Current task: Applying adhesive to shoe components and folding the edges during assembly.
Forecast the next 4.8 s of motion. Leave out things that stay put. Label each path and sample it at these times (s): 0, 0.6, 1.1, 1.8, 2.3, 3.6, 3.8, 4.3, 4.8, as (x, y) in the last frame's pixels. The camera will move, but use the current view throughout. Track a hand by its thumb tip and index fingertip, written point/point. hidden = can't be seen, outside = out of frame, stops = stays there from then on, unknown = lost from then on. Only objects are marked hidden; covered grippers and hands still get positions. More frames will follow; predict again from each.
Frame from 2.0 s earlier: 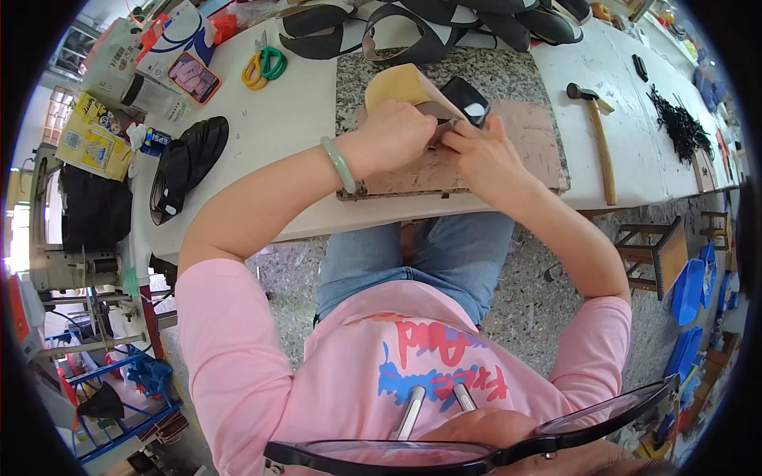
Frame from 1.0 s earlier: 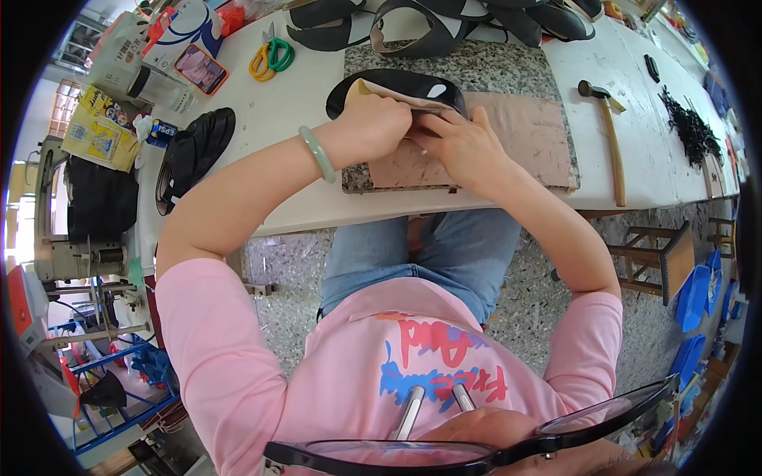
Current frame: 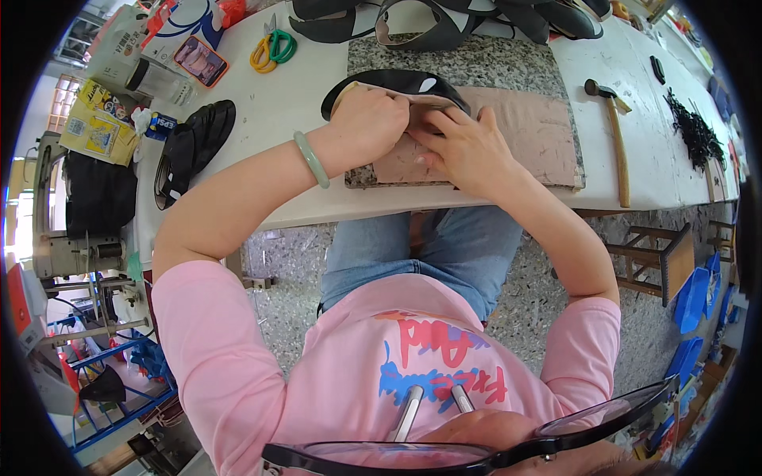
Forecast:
black glossy shoe upper with beige lining: (396, 90) (391, 88) (422, 112) (476, 126) (486, 127) (485, 141) stops
left hand: (396, 125)/(389, 113) (371, 125)/(361, 124) outside (441, 130)/(441, 124) (439, 122)/(426, 120) (495, 136)/(487, 119) (494, 133)/(478, 118) (495, 130)/(473, 114) (481, 118)/(468, 106)
right hand: (424, 160)/(420, 131) (404, 153)/(403, 131) (461, 113)/(446, 116) (496, 150)/(492, 144) (527, 143)/(534, 140) (509, 153)/(530, 152) (504, 141)/(528, 154) (526, 139)/(536, 121) (511, 157)/(499, 135)

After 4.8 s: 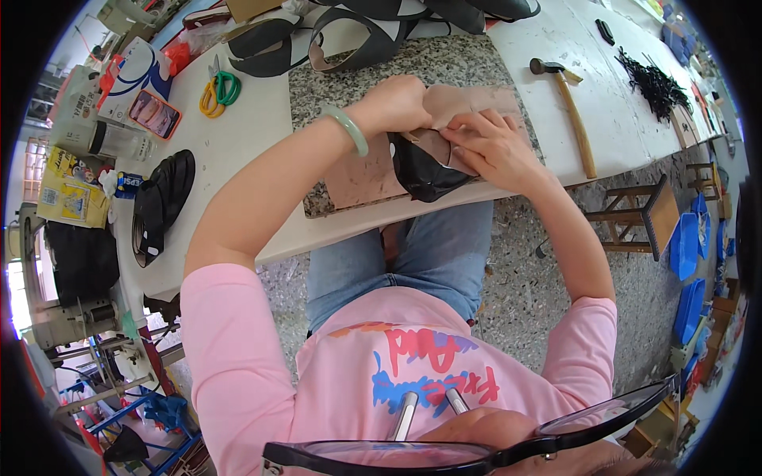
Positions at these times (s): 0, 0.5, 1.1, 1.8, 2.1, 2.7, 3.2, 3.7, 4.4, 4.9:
black glossy shoe upper with beige lining: (436, 149) (420, 156) (406, 159) (388, 158) (395, 161) (392, 166) (395, 160) (393, 178) (390, 167) (387, 165)
left hand: (429, 123)/(415, 112) (401, 148)/(393, 134) (394, 139)/(382, 128) (373, 147)/(379, 135) (374, 140)/(367, 134) (374, 133)/(363, 130) (378, 137)/(363, 129) (363, 138)/(363, 127) (350, 121)/(358, 97) (357, 126)/(373, 111)
right hand: (464, 155)/(449, 136) (456, 154)/(444, 141) (439, 150)/(423, 138) (410, 141)/(417, 132) (399, 137)/(406, 128) (398, 142)/(405, 133) (422, 122)/(424, 109) (403, 174)/(387, 153) (395, 172)/(373, 143) (397, 183)/(392, 176)

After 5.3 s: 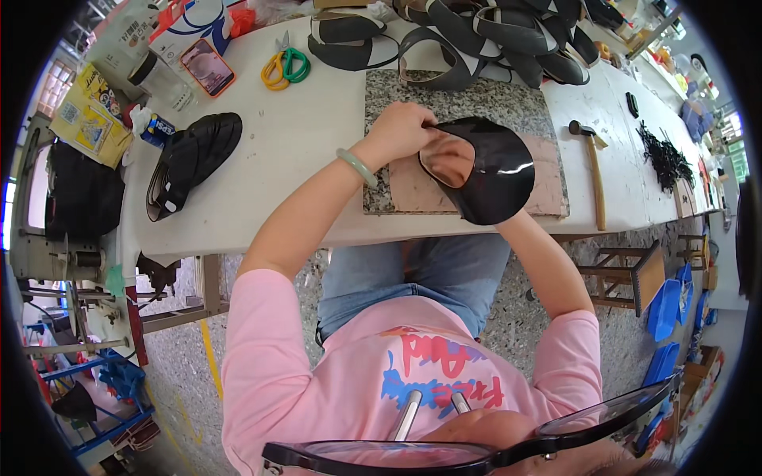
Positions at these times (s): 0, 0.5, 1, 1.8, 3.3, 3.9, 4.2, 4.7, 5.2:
black glossy shoe upper with beige lining: (482, 169) (484, 185) (490, 135) (476, 156) (485, 140) (493, 144) (506, 150) (508, 145) (489, 138)
hammer with wooden handle: (595, 167) (595, 167) (595, 167) (595, 167) (584, 140) (566, 171) (553, 187) (533, 176) (507, 170)
left hand: (438, 135)/(433, 128) (448, 126)/(451, 137) (483, 145)/(487, 149) (444, 166)/(448, 123) (481, 118)/(478, 107) (499, 115)/(495, 108) (507, 122)/(503, 114) (489, 126)/(487, 114) (444, 141)/(442, 124)
right hand: (444, 166)/(441, 160) (491, 137)/(489, 119) (507, 151)/(497, 143) (452, 179)/(449, 162) (575, 149)/(585, 122) (554, 187)/(558, 153) (549, 194)/(548, 160) (529, 189)/(522, 153) (506, 185)/(495, 150)

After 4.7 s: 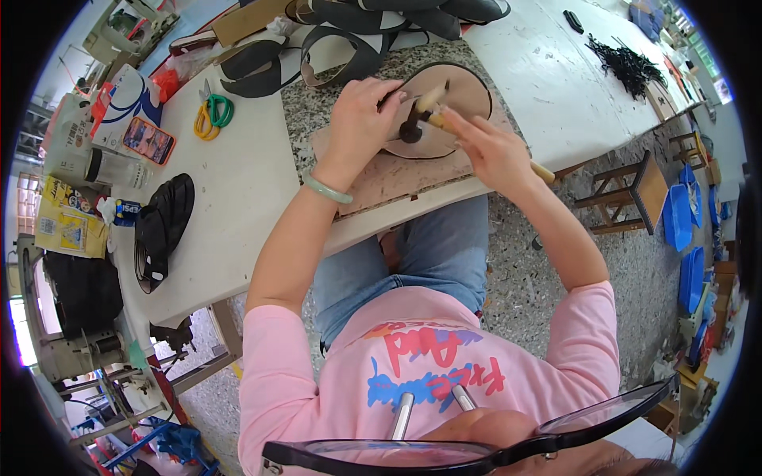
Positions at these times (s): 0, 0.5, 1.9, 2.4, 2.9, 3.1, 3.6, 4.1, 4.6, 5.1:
black glossy shoe upper with beige lining: (438, 109) (409, 111) (301, 151) (205, 209) (154, 233) stops
hammer with wooden handle: (462, 133) (422, 140) (328, 163) (411, 84) (525, 63) (532, 76) (534, 83) (532, 82) (528, 74) (529, 94)
left hand: (402, 100)/(396, 89) (357, 135)/(349, 119) (303, 185)/(292, 181) (189, 236)/(196, 223) (153, 246)/(145, 247) (158, 237)/(147, 238) (165, 147)/(132, 121) (141, 144)/(129, 122) (264, 73)/(259, 51) (324, 95)/(323, 83)
right hand: (470, 147)/(446, 114) (442, 152)/(413, 122) (379, 158)/(336, 137) (455, 106)/(448, 68) (524, 73)/(533, 57) (532, 80)/(540, 69) (536, 92)/(542, 81) (535, 93)/(542, 81) (531, 89)/(533, 75) (351, 6)/outside

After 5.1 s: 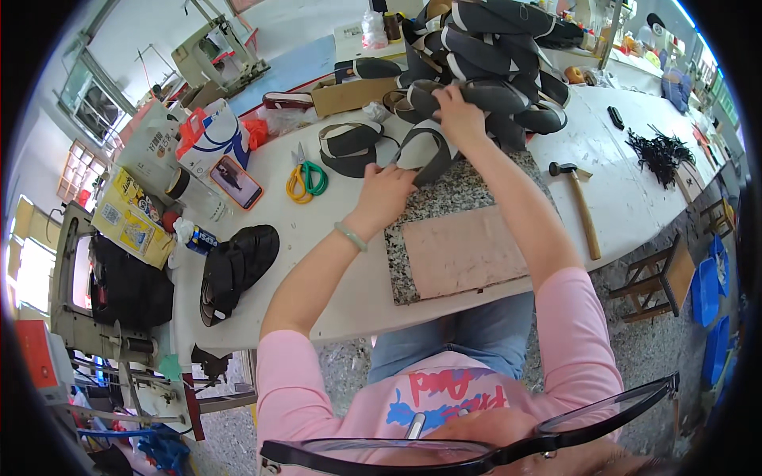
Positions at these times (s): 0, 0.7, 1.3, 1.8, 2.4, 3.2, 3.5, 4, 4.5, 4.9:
black glossy shoe upper with beige lining: (424, 152) (417, 258) (441, 269) (453, 248) (456, 205) (449, 237) (454, 290) (490, 199) (466, 216) (469, 214)
left hand: (413, 190)/(413, 179) (391, 234)/(378, 221) (405, 254)/(402, 240) (409, 223)/(402, 225) (424, 221)/(423, 207) (396, 225)/(423, 218) (418, 241)/(411, 214) (458, 254)/(454, 249) (453, 256)/(440, 247) (454, 257)/(442, 249)
right hand: (440, 110)/(438, 93) (424, 262)/(421, 250) (407, 257)/(404, 257) (415, 249)/(419, 246) (492, 240)/(478, 243) (452, 259)/(453, 237) (473, 302)/(469, 286) (489, 250)/(485, 246) (472, 255)/(481, 244) (472, 247)/(475, 238)

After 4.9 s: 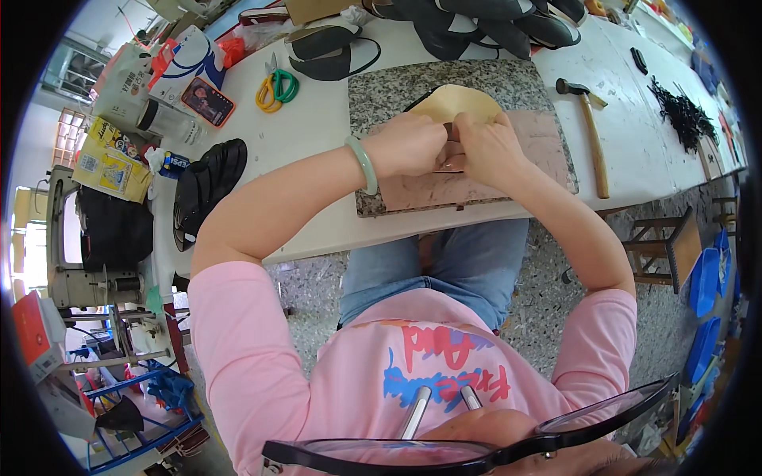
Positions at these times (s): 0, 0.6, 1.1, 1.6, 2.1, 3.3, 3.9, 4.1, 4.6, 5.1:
black glossy shoe upper with beige lining: (455, 119) (444, 148) (470, 73) (463, 101) (473, 102) (445, 100) (408, 106) (399, 107) (388, 113) (395, 114)
left hand: (433, 166)/(419, 156) (449, 129)/(460, 135) (454, 132)/(458, 125) (453, 140)/(451, 135) (465, 135)/(456, 125) (431, 134)/(424, 131) (405, 140)/(400, 135) (407, 138)/(401, 132) (382, 139)/(379, 136) (380, 138)/(374, 134)
right hand: (456, 157)/(461, 147) (497, 166)/(504, 150) (495, 155)/(489, 149) (495, 159)/(480, 144) (501, 171)/(484, 149) (466, 157)/(460, 150) (450, 160)/(447, 157) (443, 157)/(438, 153) (428, 160)/(424, 154) (414, 159)/(409, 148)

